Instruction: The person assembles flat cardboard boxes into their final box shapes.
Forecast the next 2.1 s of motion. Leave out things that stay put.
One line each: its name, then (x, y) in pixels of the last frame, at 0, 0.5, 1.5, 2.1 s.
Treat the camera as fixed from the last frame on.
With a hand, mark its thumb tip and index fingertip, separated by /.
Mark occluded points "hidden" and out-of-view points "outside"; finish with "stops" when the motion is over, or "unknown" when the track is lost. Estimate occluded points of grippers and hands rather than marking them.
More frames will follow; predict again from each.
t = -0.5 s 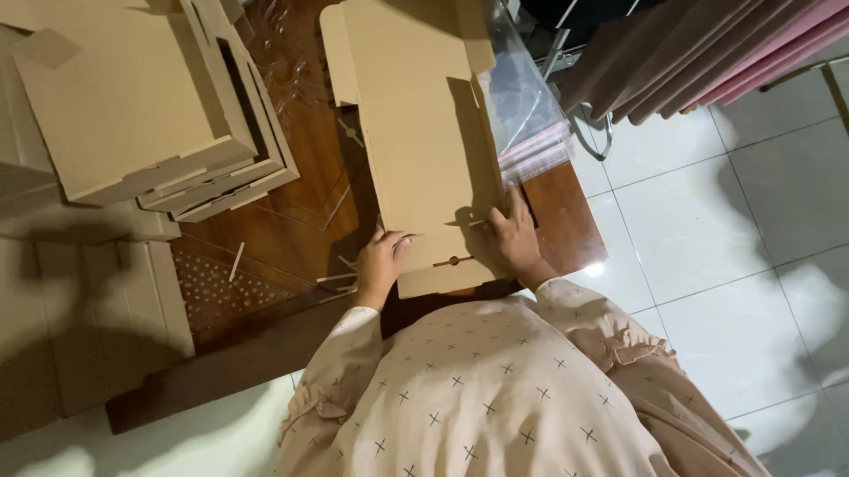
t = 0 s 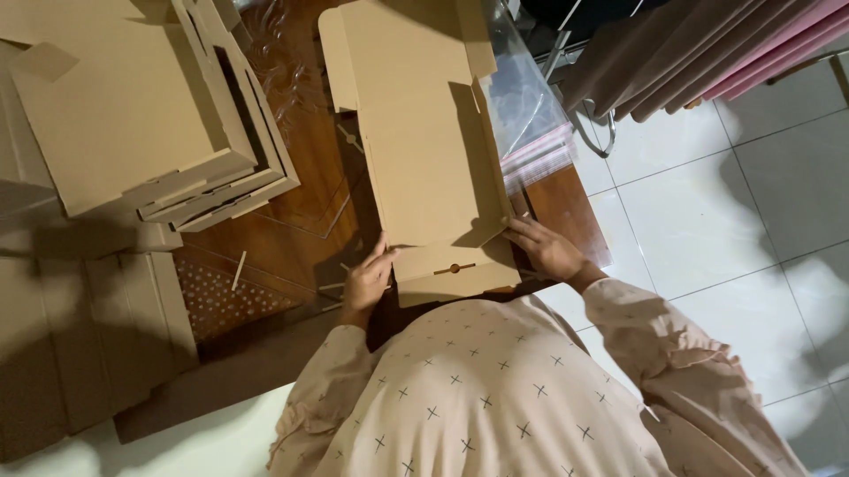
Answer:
left hand: (389, 258)/(392, 248) (400, 284)/(400, 244) (408, 247)/(412, 238) (408, 272)/(415, 263)
right hand: (527, 246)/(507, 230) (514, 247)/(515, 239) (488, 241)/(480, 224) (463, 262)/(454, 250)

